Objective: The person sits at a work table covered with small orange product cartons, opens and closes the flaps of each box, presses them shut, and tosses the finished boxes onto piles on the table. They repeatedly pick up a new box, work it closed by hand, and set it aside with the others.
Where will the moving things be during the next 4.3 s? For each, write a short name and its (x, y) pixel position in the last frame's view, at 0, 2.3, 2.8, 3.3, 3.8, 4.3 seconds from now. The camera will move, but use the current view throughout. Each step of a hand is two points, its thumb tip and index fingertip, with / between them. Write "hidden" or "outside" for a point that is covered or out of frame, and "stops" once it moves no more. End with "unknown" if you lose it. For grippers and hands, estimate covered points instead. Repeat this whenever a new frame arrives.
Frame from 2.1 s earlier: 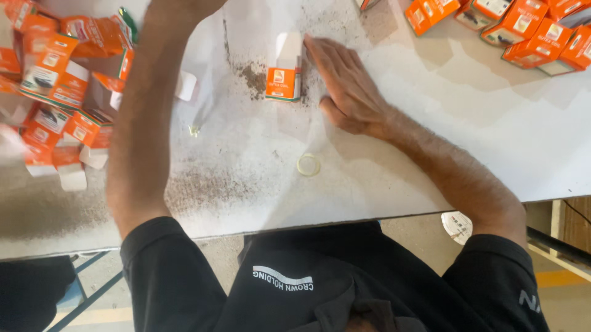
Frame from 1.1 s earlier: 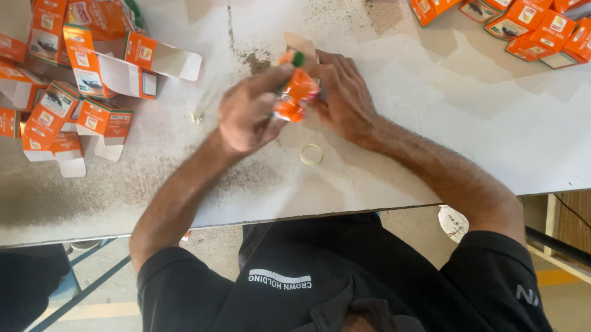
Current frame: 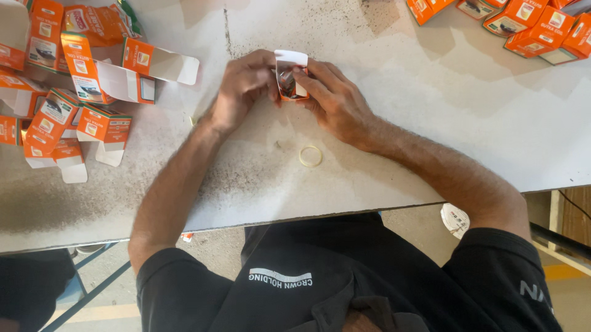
right hand: (299, 105)/(296, 73) (297, 83)/(301, 40) (310, 91)/(309, 55) (304, 96)/(310, 54) (305, 94)/(308, 64) (303, 94)/(317, 66)

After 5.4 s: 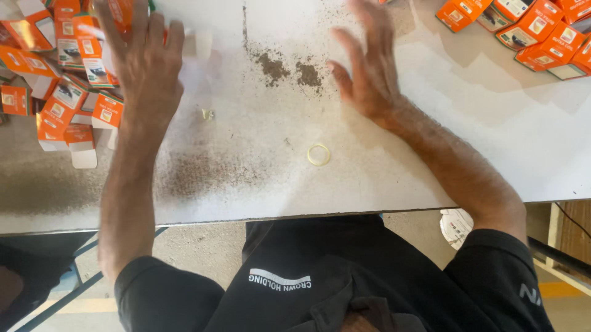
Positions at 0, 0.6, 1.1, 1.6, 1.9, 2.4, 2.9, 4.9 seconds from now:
small orange carton: hidden (324, 51) (320, 59) (315, 65) (315, 66) (310, 66) (313, 70) hidden
small orange carton: hidden hidden (172, 48) (172, 48) (172, 48) (172, 48) (172, 48) (313, 61)
orange and green pouch: (125, 14) (194, 26) (265, 39) (319, 64) (313, 67) (311, 63) hidden hidden
left hand: (178, 55)/(179, 18) (146, 18)/outside (273, 50)/(255, 38) (314, 80)/(314, 62) (307, 64)/(302, 45) (305, 63)/(310, 59) (306, 64)/(310, 59) outside
right hand: (327, 59)/(340, 17) (314, 78)/(328, 27) (314, 84)/(325, 44) (316, 94)/(320, 51) (315, 94)/(322, 49) (316, 91)/(317, 57) (315, 91)/(331, 70) (315, 86)/(319, 44)

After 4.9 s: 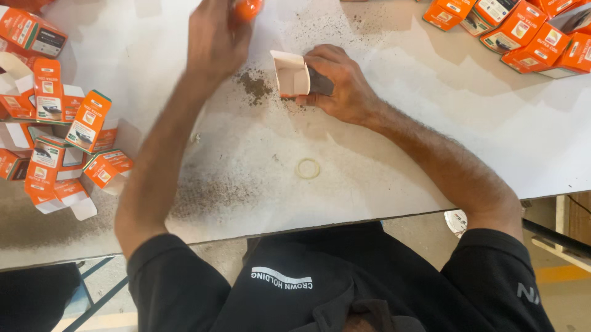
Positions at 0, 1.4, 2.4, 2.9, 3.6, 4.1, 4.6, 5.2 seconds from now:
small orange carton: (295, 77) (285, 93) (286, 100) (289, 96) hidden hidden hidden hidden
small orange carton: (109, 170) (109, 170) (109, 170) (109, 170) (186, 143) (290, 77) (283, 93) (282, 91)
orange and green pouch: (246, 9) (281, 95) hidden hidden hidden hidden hidden hidden
orange and green pouch: hidden hidden hidden hidden hidden hidden (171, 16) (281, 93)
left hand: (240, 25)/(232, 6) (279, 92)/(268, 76) (281, 105)/(284, 90) (292, 122)/(280, 112) (194, 150)/(178, 143) (134, 38)/(130, 19) (187, 27)/(161, 15) (290, 106)/(276, 88)
right hand: (298, 104)/(298, 63) (289, 121)/(286, 77) (290, 115)/(299, 94) (291, 114)/(299, 86) (275, 138)/(267, 82) (290, 100)/(290, 59) (284, 113)/(286, 77) (289, 114)/(288, 81)

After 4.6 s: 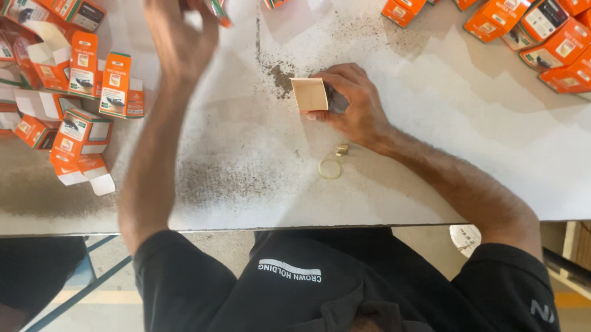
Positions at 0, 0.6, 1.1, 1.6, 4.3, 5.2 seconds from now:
orange and green pouch: (214, 10) (311, 95) (305, 90) hidden hidden hidden
orange and green pouch: hidden hidden hidden hidden (258, 13) (319, 72)
left hand: (228, 22)/(205, 8) (318, 109)/(307, 90) (306, 82)/(303, 80) (304, 84)/(306, 84) (256, 27)/outside (313, 71)/(312, 58)
right hand: (310, 115)/(317, 80) (314, 116)/(318, 84) (312, 117)/(323, 77) (315, 117)/(316, 95) (334, 93)/(336, 52) (324, 100)/(324, 58)

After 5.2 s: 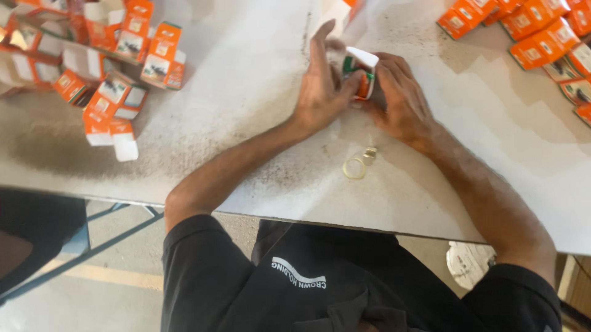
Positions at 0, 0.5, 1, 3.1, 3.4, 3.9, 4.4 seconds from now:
small orange carton: (360, 77) (354, 80) (352, 90) (429, 24) stops
small orange carton: (340, 9) (340, 9) (340, 9) (370, 71) (363, 86) (360, 83) (356, 87)
orange and green pouch: hidden hidden hidden outside (307, 61) (358, 93) (353, 88)
left hand: (353, 75)/(354, 63) (334, 88)/(353, 71) (342, 87)/(350, 71) outside (320, 64)/(314, 45) (365, 113)/(360, 82) (352, 88)/(338, 59)
right hand: (358, 105)/(368, 64) (356, 102)/(361, 68) (353, 108)/(367, 86) (363, 95)/(374, 53) (351, 112)/(362, 72) stops

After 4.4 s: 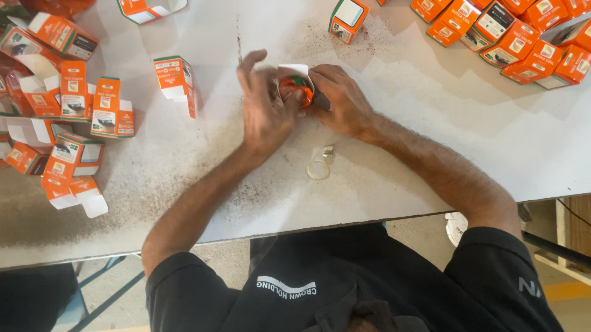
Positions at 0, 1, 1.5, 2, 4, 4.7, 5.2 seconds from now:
small orange carton: hidden hidden hidden hidden (329, 54) (318, 92) (314, 92)
orange and green pouch: hidden hidden hidden hidden (294, 8) (313, 93) (312, 94)
left hand: (295, 92)/(274, 68) (291, 80)/(290, 80) (297, 108)/(298, 88) (291, 98)/(293, 92) (282, 20)/(284, 9) (316, 106)/(312, 98) (311, 88)/(307, 76)
right hand: (299, 112)/(301, 75) (306, 103)/(306, 87) (305, 107)/(315, 83) (301, 108)/(310, 79) (323, 80)/(331, 41) (313, 121)/(320, 78) (316, 119)/(330, 76)

